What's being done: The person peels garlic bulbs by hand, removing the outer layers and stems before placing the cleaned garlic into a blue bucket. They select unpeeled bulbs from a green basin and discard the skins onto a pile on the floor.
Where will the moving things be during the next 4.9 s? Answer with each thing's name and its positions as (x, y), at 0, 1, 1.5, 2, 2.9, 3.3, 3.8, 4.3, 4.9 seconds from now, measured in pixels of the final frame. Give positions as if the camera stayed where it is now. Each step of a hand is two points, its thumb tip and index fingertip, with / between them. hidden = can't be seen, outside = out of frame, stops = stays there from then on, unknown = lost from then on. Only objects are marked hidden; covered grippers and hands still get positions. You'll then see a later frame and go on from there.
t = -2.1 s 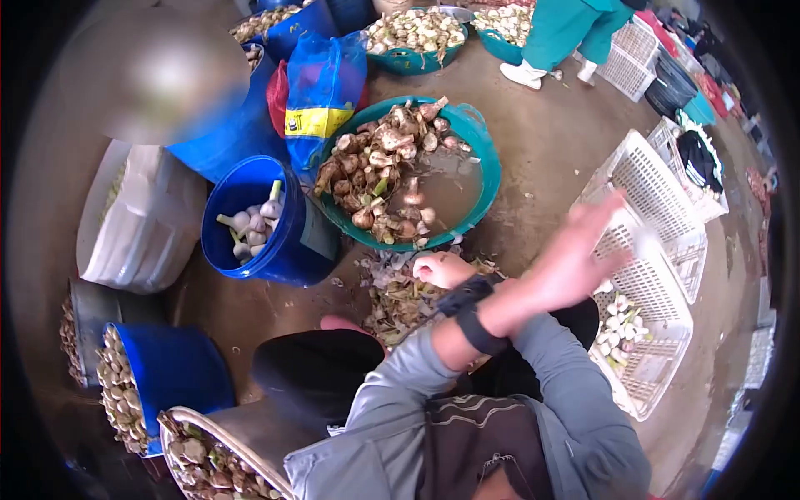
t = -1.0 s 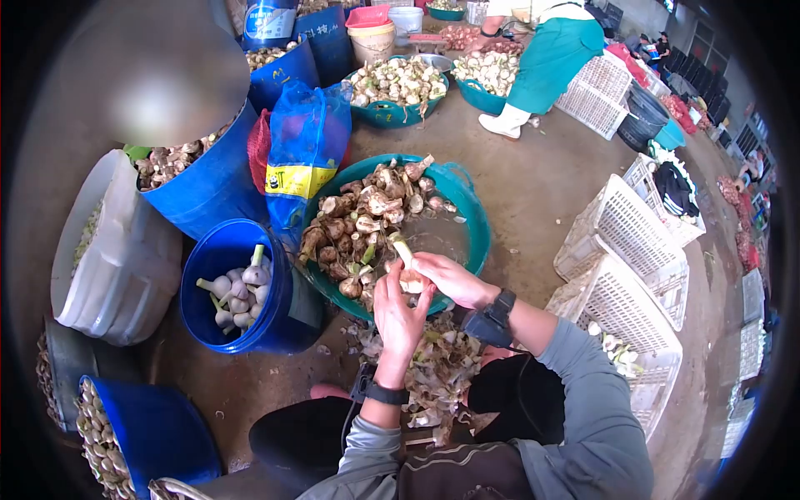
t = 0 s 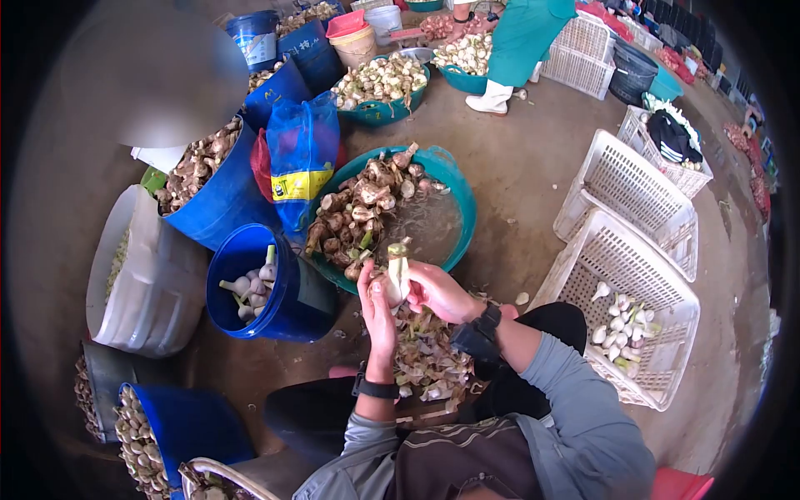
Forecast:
garlic bulb with stem: (396, 282) (388, 279) (387, 287) (391, 280) (374, 294) (375, 300) (229, 258) hidden hidden
large garlic bulb with stem: hidden hidden hidden hidden (399, 254) (399, 254) (399, 254) (391, 256) (393, 270)
left hand: (378, 283)/(374, 264) (386, 275)/(383, 266) (372, 279)/(385, 278) (378, 284)/(376, 275) (358, 286)/(360, 277) (362, 286)/(367, 274) (228, 246)/(206, 238) (382, 269)/(371, 243) (407, 285)/(382, 255)
right hand: (405, 273)/(396, 278) (402, 276)/(395, 275) (410, 279)/(403, 269) (411, 268)/(400, 273) (458, 226)/(458, 249) (394, 290)/(391, 284) (416, 290)/(414, 289) (403, 252)/(401, 246) (394, 260)/(395, 263)

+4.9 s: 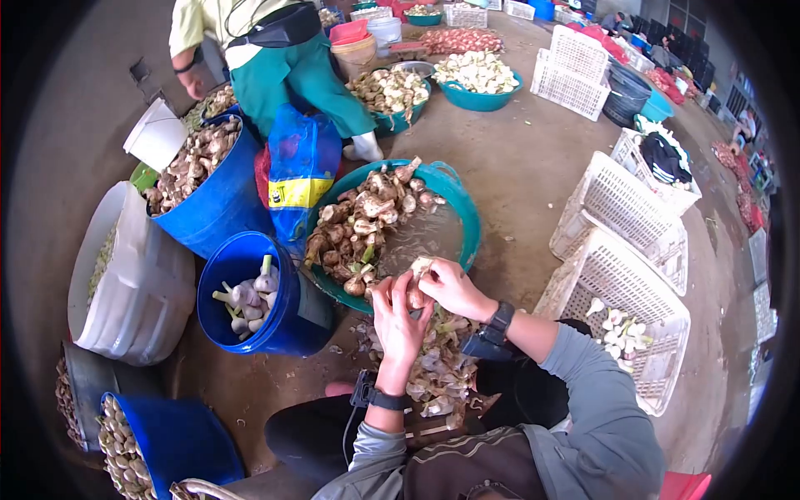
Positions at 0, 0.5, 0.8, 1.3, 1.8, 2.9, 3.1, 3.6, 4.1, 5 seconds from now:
large garlic bulb with stem: (416, 287) (421, 305) (410, 294) (406, 305) (410, 311) (374, 308) (272, 287) hidden hidden hidden
garlic bulb with long stem: hidden hidden hidden hidden hidden hidden hidden hidden (394, 273) (374, 288)
left hand: (429, 302)/(407, 272) (432, 309)/(404, 276) (425, 300)/(393, 279) (412, 299)/(400, 292) (385, 303)/(397, 291) (354, 300)/(369, 286) (251, 287)/(253, 276) (344, 287)/(342, 278) (409, 283)/(379, 256) (374, 296)/(358, 276)
right hand: (417, 277)/(417, 280) (434, 286)/(425, 292) (436, 283)/(428, 287) (441, 277)/(422, 273) (451, 264)/(444, 281) (394, 307)/(399, 303) (428, 319)/(422, 317) (412, 287)/(407, 279) (397, 263)/(398, 272) (433, 312)/(430, 302)

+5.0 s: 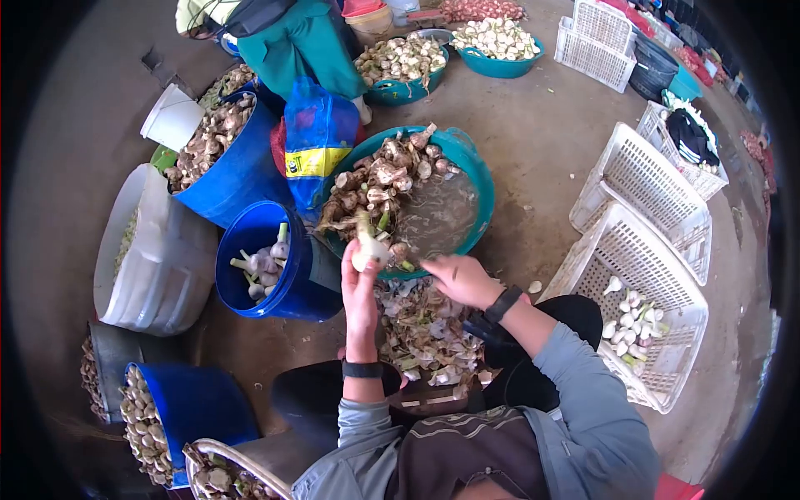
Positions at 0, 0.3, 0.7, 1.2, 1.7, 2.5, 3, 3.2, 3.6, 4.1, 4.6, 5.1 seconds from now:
garlic bulb with long stem: (371, 252) (417, 265) (423, 267) (413, 266) (404, 264) (397, 276) (420, 279) (419, 274) (390, 283) (389, 286) (393, 283) (384, 281)
left hand: (370, 261)/(357, 241) (431, 280)/(407, 248) (441, 283)/(412, 247) (391, 267)/(390, 242) (378, 255)/(421, 249) (370, 259)/(413, 253) (423, 289)/(423, 264) (403, 267)/(406, 255) (369, 264)/(371, 253) (369, 261)/(374, 258) (379, 256)/(388, 253) (353, 257)/(366, 257)
right hand: (433, 279)/(430, 269) (425, 249)/(421, 245) (431, 246)/(429, 250) (424, 247)/(417, 253) (425, 253)/(415, 258) (422, 268)/(409, 266) (443, 232)/(433, 240) (444, 229)/(437, 242) (422, 276)/(417, 266) (418, 301)/(418, 297) (415, 292)/(412, 285) (408, 287)/(411, 276)

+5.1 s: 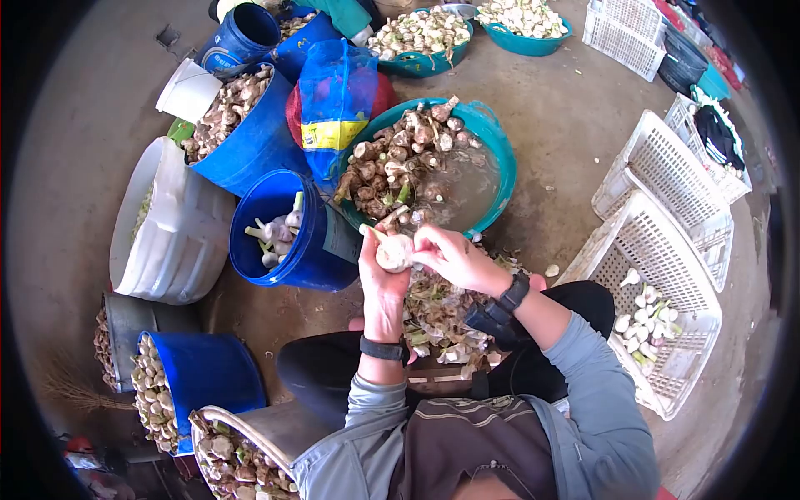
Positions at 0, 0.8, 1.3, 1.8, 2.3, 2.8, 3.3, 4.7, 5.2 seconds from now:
garlic bulb with long stem: (394, 252) (432, 235) (422, 243) (412, 242) (426, 251) (386, 241) (282, 188) hidden hidden
garlic bulb with stem: hidden hidden hidden hidden hidden hidden hidden (419, 246) (404, 252)
left hand: (364, 227)/(377, 227) (444, 254)/(417, 215) (435, 252)/(398, 212) (384, 229)/(420, 225) (406, 238)/(416, 227) (361, 234)/(373, 224) (284, 188)/(267, 174) (403, 242)/(407, 218) (387, 240)/(411, 225)
right hand: (418, 261)/(421, 249) (434, 229)/(428, 224) (431, 229)/(422, 232) (432, 238)/(416, 234) (463, 202)/(466, 222) (404, 243)/(406, 243) (438, 194)/(429, 184) (428, 238)/(428, 245) (443, 239)/(436, 250)

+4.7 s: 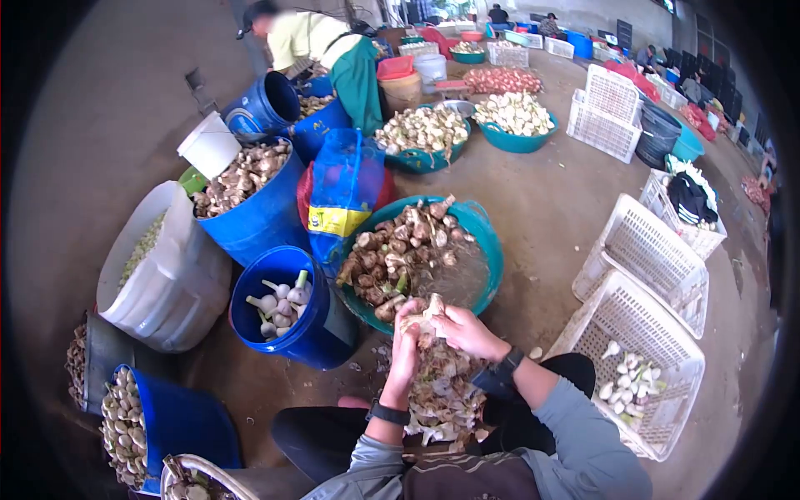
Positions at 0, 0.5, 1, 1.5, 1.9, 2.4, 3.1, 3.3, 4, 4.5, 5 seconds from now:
garlic bulb with stem: (425, 326) (415, 329) (423, 318) (431, 328) (412, 328) (395, 330) (401, 318) (341, 288) hidden hidden hidden
garlic bulb with thick green stem: hidden hidden hidden hidden hidden hidden hidden hidden (407, 280) (426, 315) (429, 314)
left hand: (412, 322)/(414, 303) (403, 318)/(420, 308) (430, 315)/(411, 303) (416, 322)/(423, 311) (399, 315)/(406, 309) (372, 310)/(389, 308) (378, 310)/(404, 301) (331, 279)/(328, 277) (415, 294)/(393, 274) (436, 327)/(416, 298) (405, 298)/(436, 298)
right hand: (434, 319)/(432, 326) (449, 319)/(442, 329) (451, 311)/(441, 306) (462, 294)/(452, 303) (435, 333)/(433, 322) (432, 351)/(430, 350) (411, 334)/(413, 334) (398, 310)/(404, 310) (407, 275)/(404, 276) (429, 306)/(440, 308) (445, 299)/(435, 308)

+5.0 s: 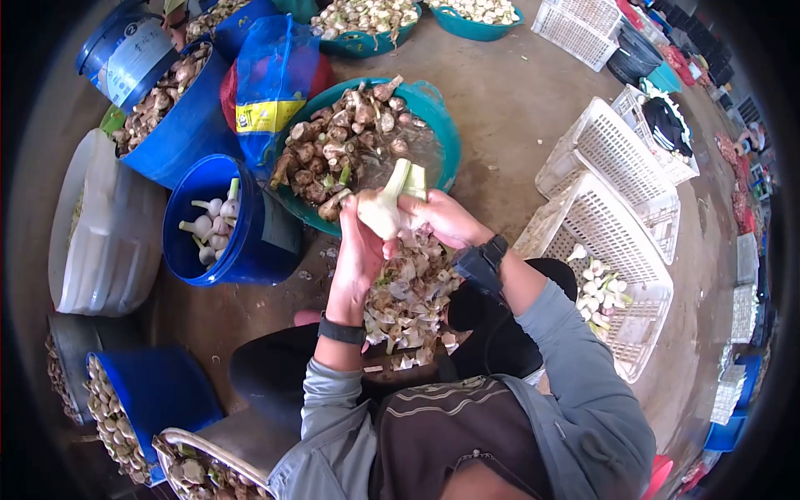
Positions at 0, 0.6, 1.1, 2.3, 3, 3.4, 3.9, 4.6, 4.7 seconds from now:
garlic bulb with thick green stem: (380, 212) (366, 211) (381, 218) (229, 184) hidden hidden hidden hidden hidden
garlic bulb with short stem: hidden hidden hidden hidden (385, 166) (362, 183) (379, 213) (365, 227) (365, 222)
left hand: (347, 195)/(387, 192) (372, 206)/(364, 203) (361, 216)/(373, 196) (213, 181)/(203, 177) (353, 189)/(349, 181) (376, 195)/(348, 164) (360, 218)/(353, 192) (335, 214)/(376, 215) (339, 211)/(382, 220)
right hand: (400, 193)/(388, 204) (399, 198)/(387, 195) (431, 169)/(414, 173) (372, 292)/(376, 287) (380, 158)/(379, 154) (360, 172)/(361, 175) (395, 203)/(387, 203) (392, 216)/(383, 223) (394, 212)/(380, 215)

